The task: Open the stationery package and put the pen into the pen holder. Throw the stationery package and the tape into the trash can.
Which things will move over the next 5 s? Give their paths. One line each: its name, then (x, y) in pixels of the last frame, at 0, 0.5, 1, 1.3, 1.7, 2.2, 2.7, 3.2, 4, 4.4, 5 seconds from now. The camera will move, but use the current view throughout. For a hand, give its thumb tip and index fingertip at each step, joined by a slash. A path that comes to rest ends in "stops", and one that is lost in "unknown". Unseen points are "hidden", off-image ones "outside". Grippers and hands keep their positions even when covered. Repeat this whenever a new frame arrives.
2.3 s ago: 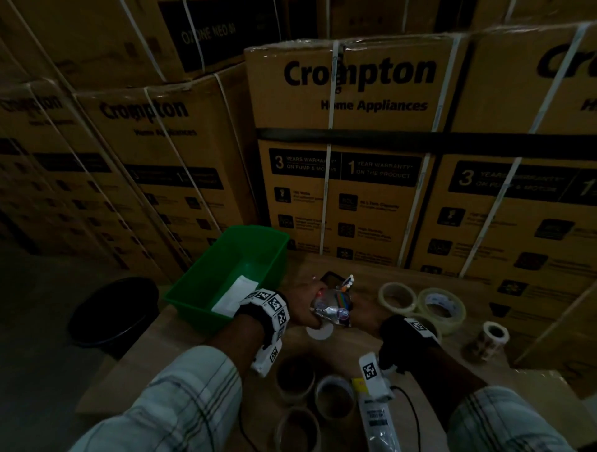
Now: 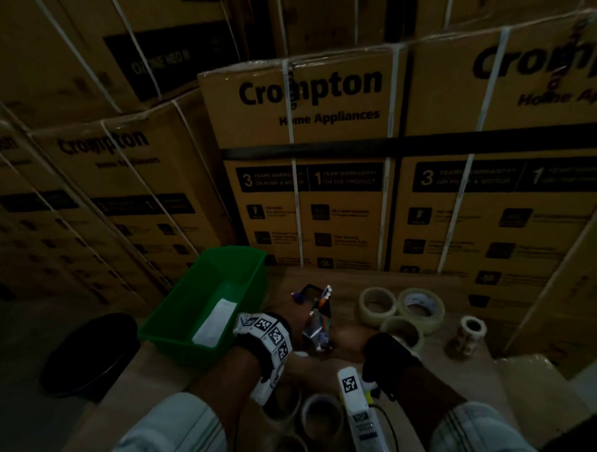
clear printed plastic stationery package: (317, 331) (316, 341) (313, 344) (306, 339) (298, 337) (285, 322) (300, 350) (297, 390) (275, 446) outside outside
white stationery package with yellow top: (368, 424) (368, 424) (368, 424) (368, 424) (368, 424) (368, 424) (368, 424) (362, 434) (353, 410) (186, 429) (24, 383)
pen: hidden hidden hidden (320, 314) (322, 279) hidden hidden hidden hidden hidden hidden
left hand: (311, 339)/(312, 306) (302, 344)/(306, 316) (301, 348)/(296, 321) (301, 352)/(289, 327) (292, 351)/(278, 327) (294, 344)/(267, 316) (318, 378)/(272, 325) (322, 410)/(287, 350) (270, 419)/(259, 398) (145, 433)/(142, 425) outside

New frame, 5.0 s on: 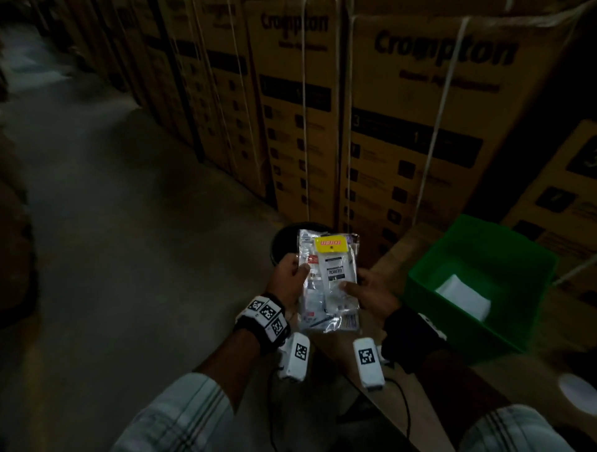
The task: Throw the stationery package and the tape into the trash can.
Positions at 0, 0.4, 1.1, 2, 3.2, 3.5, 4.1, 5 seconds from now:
clear printed plastic stationery package: (317, 284) (308, 247) (304, 247) (301, 270) hidden hidden hidden hidden
white stationery package with yellow top: (336, 272) (325, 247) (311, 268) (309, 273) stops
thin tape roll with brown core: outside outside outside outside (570, 451) (563, 449) (579, 440) (315, 270)
thin tape roll with white core: outside outside outside outside outside outside outside (337, 286)
left hand: (307, 267)/(309, 264) (289, 260)/(287, 250) (302, 255)/(307, 248) (400, 333)/(408, 331) outside outside outside (303, 276)/(315, 260)
right hand: (339, 284)/(338, 277) (322, 247)/(325, 241) (313, 248)/(318, 257) (420, 361)/(420, 353) outside outside outside (340, 294)/(335, 293)

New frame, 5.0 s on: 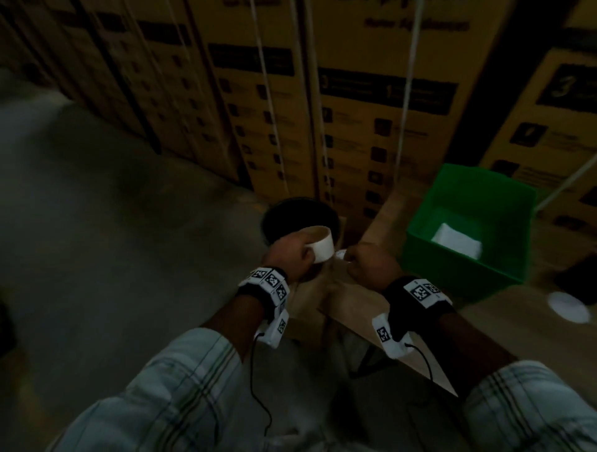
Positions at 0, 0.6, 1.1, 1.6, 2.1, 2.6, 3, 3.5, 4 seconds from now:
thin tape roll with brown core: (317, 244) (274, 210) hidden hidden hidden hidden hidden hidden hidden
thin tape roll with white core: (342, 255) (299, 210) hidden hidden hidden hidden hidden hidden hidden
thin clear tape roll: (594, 425) (594, 425) (594, 425) (594, 425) (594, 425) (594, 425) (594, 425) (525, 358) (349, 253)
left hand: (310, 252)/(318, 234) (270, 218)/(276, 208) (288, 222)/(288, 224) (300, 233)/(307, 232) (411, 309)/(420, 309) (565, 399)/(565, 390) (561, 414)/(559, 401) (490, 351)/(485, 341) (316, 250)/(317, 247)
right hand: (350, 263)/(344, 263) (310, 221)/(310, 217) (309, 227)/(311, 224) (328, 238)/(327, 238) (458, 342)/(452, 337) outside outside/(588, 432) (550, 389)/(529, 369) (358, 261)/(351, 253)

